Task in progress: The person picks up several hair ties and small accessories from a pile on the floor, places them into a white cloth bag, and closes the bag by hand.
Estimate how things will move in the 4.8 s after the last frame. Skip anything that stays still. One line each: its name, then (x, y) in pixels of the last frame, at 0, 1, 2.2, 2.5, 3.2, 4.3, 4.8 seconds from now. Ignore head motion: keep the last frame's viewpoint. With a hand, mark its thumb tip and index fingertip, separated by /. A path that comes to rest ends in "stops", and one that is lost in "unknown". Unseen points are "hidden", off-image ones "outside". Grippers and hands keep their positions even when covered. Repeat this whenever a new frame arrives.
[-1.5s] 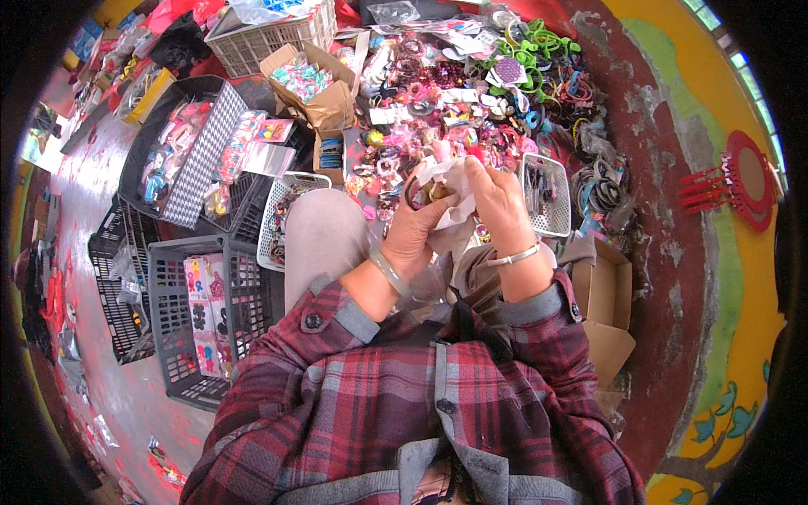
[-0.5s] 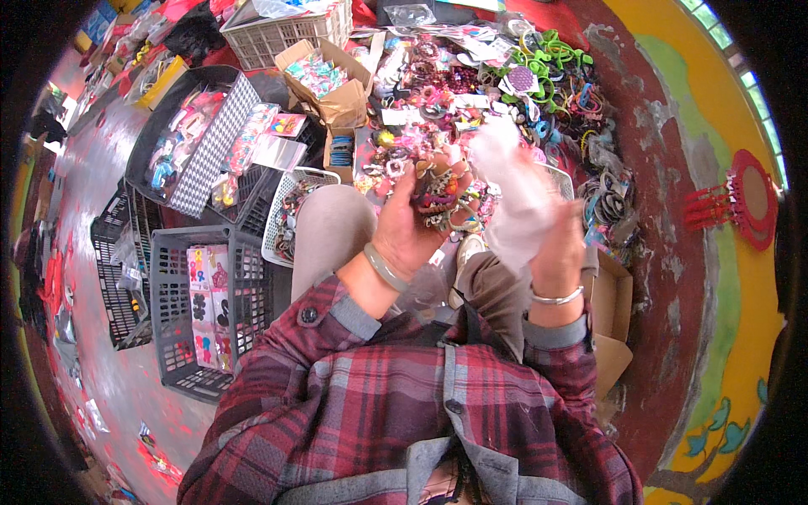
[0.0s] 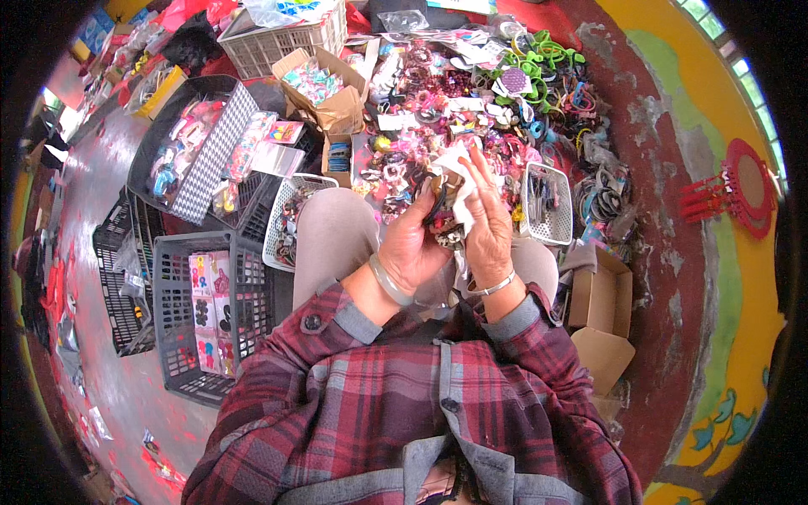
white cloth: (460, 183) (498, 207) (465, 219) (478, 208) (448, 221) (455, 213) (528, 201)
bundle of colorful hair ties: (444, 208) (460, 227) (440, 217) (445, 218) (435, 208) (432, 212) (444, 218)
left hand: (427, 185)/(452, 173) (442, 198)/(470, 198) (453, 211)/(455, 196) (456, 213)/(460, 198) (454, 213)/(457, 199) (453, 220)/(451, 203) (419, 185)/(444, 183)
right hand: (471, 188)/(471, 156) (513, 186)/(486, 176) (469, 213)/(469, 205) (487, 205)/(479, 206) (461, 214)/(456, 191) (467, 210)/(462, 211) (558, 193)/(535, 177)

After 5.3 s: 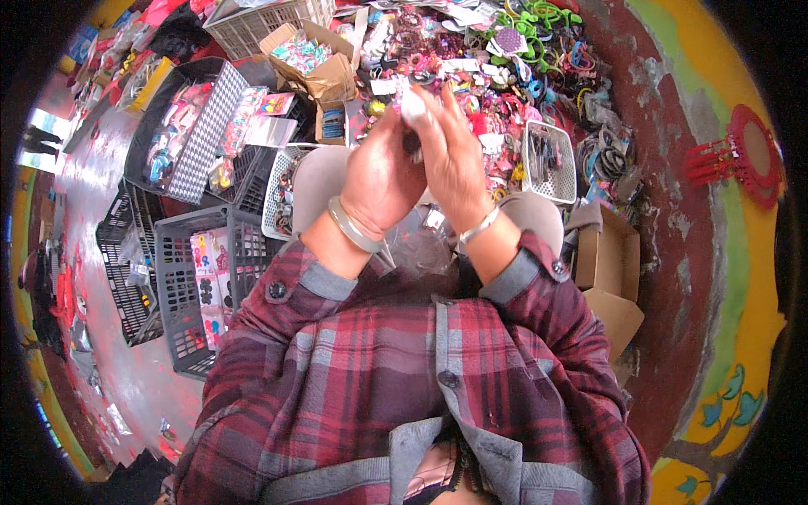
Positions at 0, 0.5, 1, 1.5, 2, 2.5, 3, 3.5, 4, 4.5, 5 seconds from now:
white cloth: (413, 106) (451, 103) (394, 149) (449, 124) (446, 139) (427, 142) (452, 156) (478, 146) (469, 168) (428, 163) (483, 152)
bundle of colorful hair ties: (412, 141) (385, 138) (410, 187) (430, 166) (420, 166) (421, 195) (423, 188) (422, 164) (421, 164) (421, 180) (431, 171)
left hand: (388, 110)/(420, 97) (352, 115)/(388, 109) (378, 126)/(421, 111) (408, 161)/(428, 122) (411, 140)/(422, 123) (420, 155)/(427, 141) (428, 160)/(435, 156) (401, 142)/(417, 135) (397, 139)/(417, 131) (403, 151)/(420, 139) (405, 153)/(420, 147)
right hand: (416, 125)/(412, 98) (488, 84)/(455, 72) (413, 156)/(398, 128) (460, 134)/(451, 106) (459, 132)/(440, 116) (434, 144)/(429, 128) (471, 137)/(444, 142) (503, 133)/(471, 117) (493, 142)/(473, 133) (435, 163)/(428, 143) (487, 149)/(470, 127)

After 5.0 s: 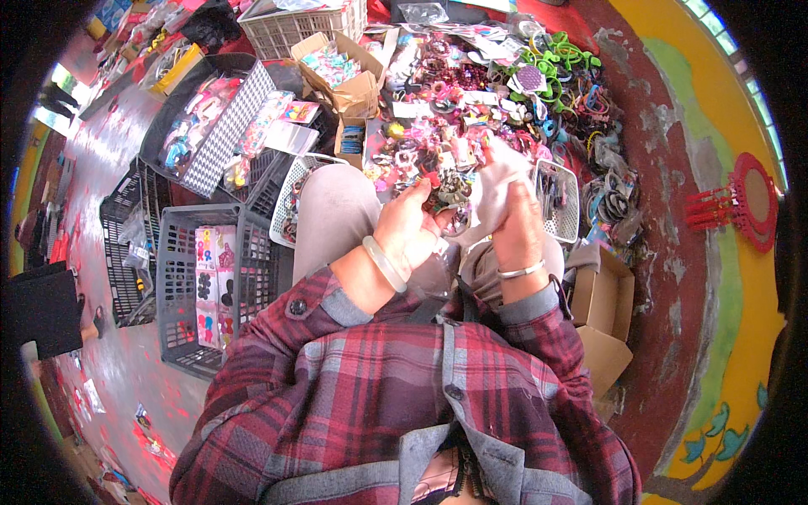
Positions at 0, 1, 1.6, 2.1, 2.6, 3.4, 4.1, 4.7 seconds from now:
white cloth: (499, 187) (480, 222) (474, 224) (444, 260) (470, 236) (508, 204) (456, 176) (467, 205)
bundle of colorful hair ties: (448, 199) (294, 221) (312, 226) hidden hidden hidden hidden hidden
black hair tie with gold ornament: hidden hidden hidden (386, 172) (387, 207) (451, 135) (460, 159) (476, 170)
left hand: (426, 180)/(440, 175) (280, 216)/(282, 209) (299, 212)/(303, 216) (366, 119)/(357, 122) (380, 214)/(377, 211) (442, 149)/(440, 143) (456, 186)/(457, 167) (462, 189)/(461, 173)
right hand: (504, 185)/(489, 162) (507, 185)/(491, 181) (496, 180)/(481, 181) (449, 249)/(445, 242) (477, 237)/(474, 231) (540, 189)/(530, 174) (463, 178)/(464, 165) (488, 160)/(481, 167)

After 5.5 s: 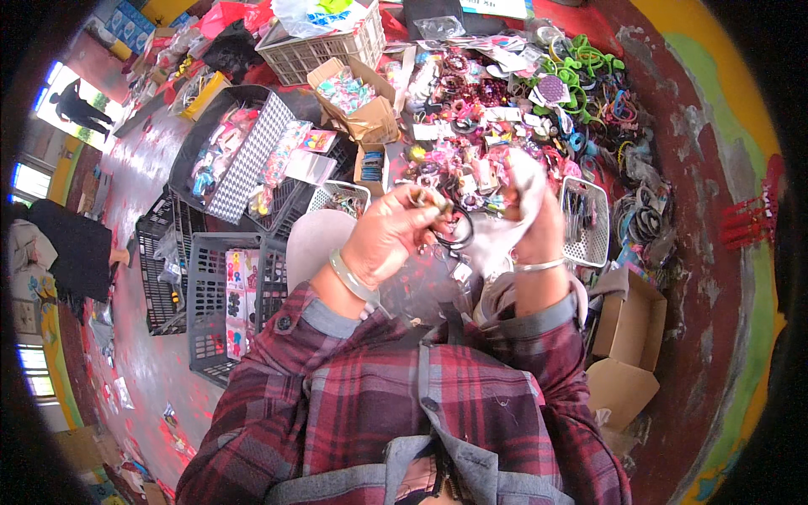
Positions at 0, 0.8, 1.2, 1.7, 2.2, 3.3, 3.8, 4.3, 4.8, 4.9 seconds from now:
white cloth: (511, 215) (474, 264) (461, 232) (475, 224) (511, 206) (421, 213) (528, 230) (537, 242) (564, 260) (565, 263)
black hair tie with gold ornament: (444, 220) (432, 209) (437, 218) (414, 219) (408, 198) (392, 207) (294, 201) hidden hidden hidden
left hand: (431, 214)/(436, 203) (427, 211)/(428, 200) (437, 232)/(435, 215) (398, 226)/(403, 202) (398, 191)/(409, 185) (393, 185)/(400, 182) (287, 200)/(292, 199) (320, 157)/(318, 165) (420, 224)/(414, 224) (413, 242)/(405, 239)
right hand: (530, 178)/(514, 173) (444, 219)/(437, 199) (450, 225)/(447, 210) (473, 217)/(473, 208) (541, 168)/(528, 152) (450, 204)/(444, 182) (551, 205)/(544, 193) (563, 217)/(555, 205) (584, 232)/(567, 222) (582, 237)/(569, 229)

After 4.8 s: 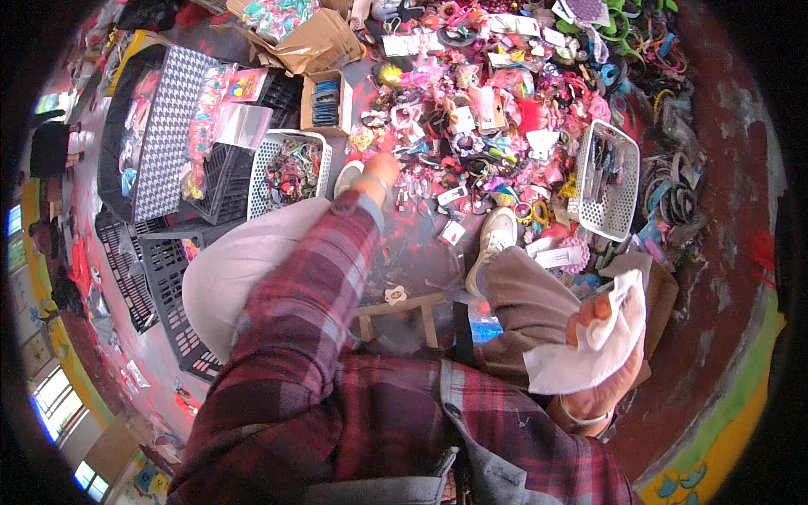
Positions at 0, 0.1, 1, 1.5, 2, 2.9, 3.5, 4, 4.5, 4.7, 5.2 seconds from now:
white cloth: (598, 343) (599, 345) (588, 341) (586, 350) (588, 354) (585, 352) (582, 353) (582, 353) (584, 349) (581, 359) (581, 363)
small bunch of assorted hair ties: hidden hidden (416, 152) (414, 153) (419, 126) (402, 154) (386, 152) (415, 152) (411, 161) (406, 153) (398, 144)
left hand: (402, 168)/(394, 166) (394, 187)/(383, 183) (406, 169)/(408, 161) (407, 157)/(410, 151) (404, 127)/(408, 121) (405, 145)/(400, 140) (376, 138)/(383, 135) (414, 151)/(411, 147) (414, 158)/(412, 155) (409, 149)/(409, 144) (396, 146)/(397, 137)
right hand: (641, 308)/(622, 280) (634, 309)/(620, 285) (637, 300)/(600, 293) (623, 298)/(598, 296) (627, 306)/(596, 308) (626, 303)/(593, 309) (623, 302)/(589, 298) (620, 300)/(587, 297) (621, 303)/(584, 299) (622, 308)/(585, 304) (621, 312)/(586, 312)

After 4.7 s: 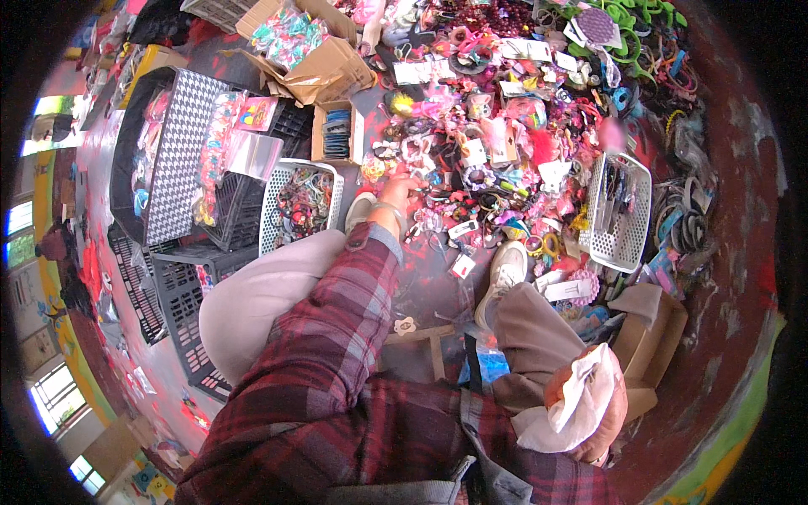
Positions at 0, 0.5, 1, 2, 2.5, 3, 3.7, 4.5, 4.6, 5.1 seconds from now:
small bunch of assorted hair ties: (414, 187) (406, 178) (409, 181) (438, 171) (427, 174) (448, 170) (434, 197) (411, 174) (411, 176) (402, 188)
left hand: (416, 182)/(417, 177) (403, 180)/(404, 170) (405, 166)/(406, 168) (446, 178)/(442, 175) (426, 180)/(425, 182) (452, 173)/(445, 169) (440, 218)/(439, 215) (411, 161)/(411, 158) (411, 167)/(410, 161) (404, 187)/(411, 175)
right hand: (620, 358)/(584, 354) (619, 362)/(585, 361) (616, 355)/(580, 357) (611, 362)/(579, 366) (612, 369)/(579, 369) (613, 361)/(580, 364) (603, 369)/(575, 369) stops

